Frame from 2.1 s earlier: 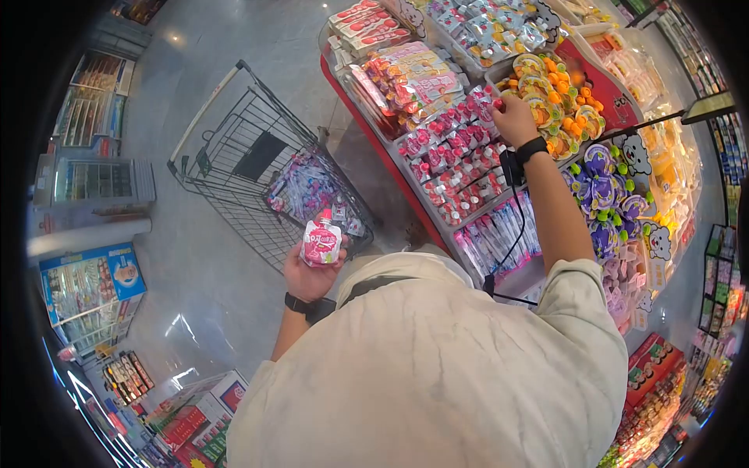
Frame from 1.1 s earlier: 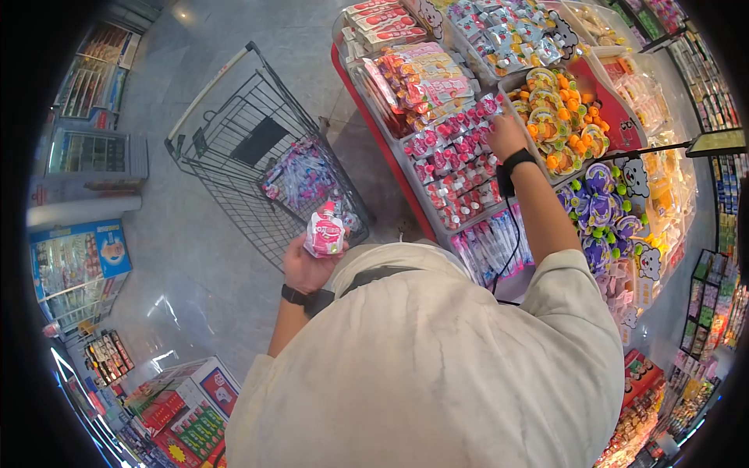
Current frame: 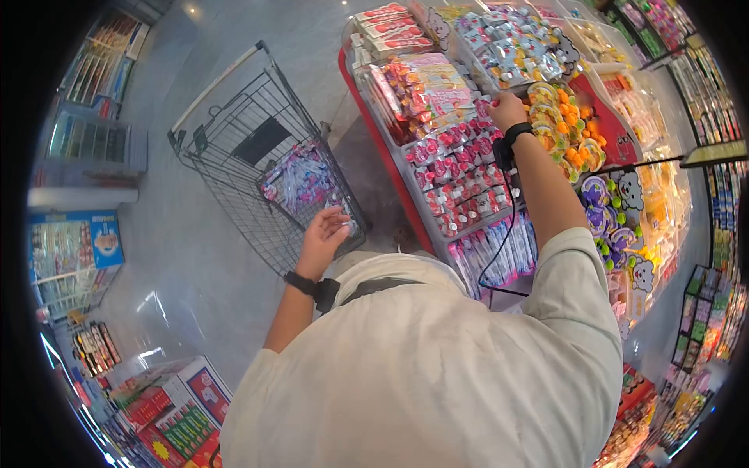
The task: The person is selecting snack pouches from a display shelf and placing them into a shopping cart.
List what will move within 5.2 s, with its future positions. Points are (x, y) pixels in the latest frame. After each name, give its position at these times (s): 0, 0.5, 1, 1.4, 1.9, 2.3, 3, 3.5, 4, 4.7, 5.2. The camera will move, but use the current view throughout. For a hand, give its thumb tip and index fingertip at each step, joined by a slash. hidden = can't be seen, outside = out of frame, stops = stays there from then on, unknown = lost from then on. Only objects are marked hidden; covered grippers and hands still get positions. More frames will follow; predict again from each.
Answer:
pink spouted jelly pouch: hidden hidden hidden hidden hidden (245, 189) (261, 187) (264, 194) (277, 220) (319, 238) (290, 267)
pink spouted jelly pouch: hidden hidden hidden hidden hidden (284, 148) (285, 151) (268, 154) (287, 176) (489, 153) (470, 117)
left hand: (348, 231)/(343, 211) (328, 239)/(324, 225) (324, 235)/(324, 224) (320, 236)/(320, 225) (305, 236)/(308, 238) (288, 238)/(293, 238) (275, 182)/(267, 197) (275, 192)/(272, 204) (287, 240)/(297, 234) (306, 237)/(317, 235) (279, 270)/(288, 264)
right hand: (488, 106)/(494, 104) (484, 110)/(490, 109) (480, 116)/(489, 115) (484, 113)/(487, 108) (393, 250)/(393, 247) (336, 238)/(339, 236) (299, 156)/(306, 144) (283, 153)/(286, 149) (340, 192)/(336, 185) (486, 160)/(490, 160) (469, 118)/(475, 116)

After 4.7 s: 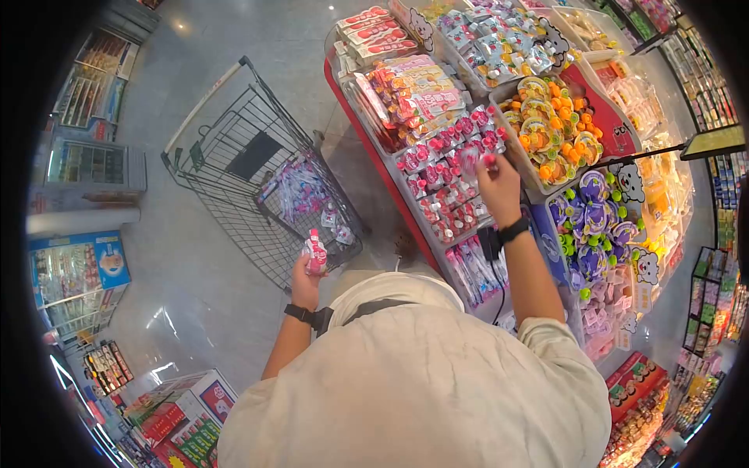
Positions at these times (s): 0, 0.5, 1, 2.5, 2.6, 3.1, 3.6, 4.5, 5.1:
pink spouted jelly pouch: (314, 254) (287, 285) (289, 283) (281, 279) (287, 272) (306, 257) (295, 276) (300, 262) (396, 216)
pink spouted jelly pouch: (476, 160) (457, 121) (443, 127) (444, 125) (461, 129) (466, 127) (460, 126) (458, 132) hidden
left hand: (302, 254)/(312, 251) (278, 287)/(286, 281) (278, 285)/(288, 279) (271, 282)/(281, 273) (277, 276)/(287, 268) (291, 259)/(306, 253) (283, 280)/(294, 272) (287, 266)/(300, 258) (397, 223)/(400, 194)
right hand: (477, 164)/(481, 164) (457, 121)/(464, 118) (449, 125)/(456, 123) (448, 120)/(456, 117) (464, 128)/(473, 129) (468, 125)/(470, 127) (465, 125)/(468, 126) (462, 134)/(467, 133) (456, 192)/(466, 170)

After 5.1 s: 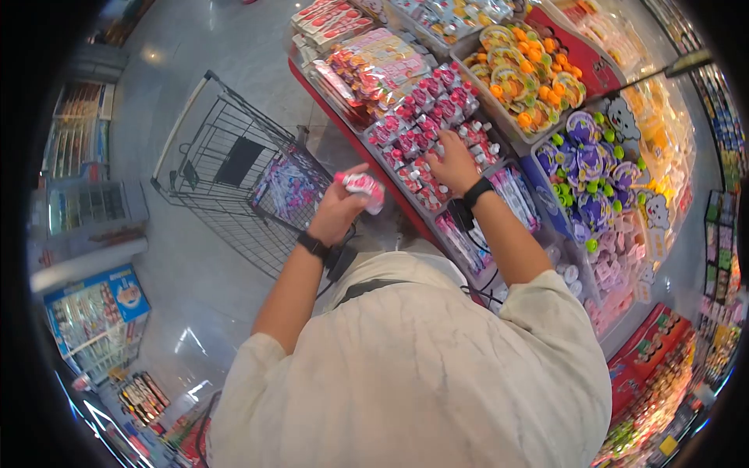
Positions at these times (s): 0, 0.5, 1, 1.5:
pink spouted jelly pouch: (363, 190) (416, 94) (421, 103) hidden
left hand: (365, 197)/(366, 167) (445, 119)/(421, 87) (447, 130)/(428, 99) (350, 216)/(349, 209)
right hand: (430, 156)/(437, 132) (435, 170)/(438, 148) (451, 199)/(451, 185) (428, 154)/(430, 122)

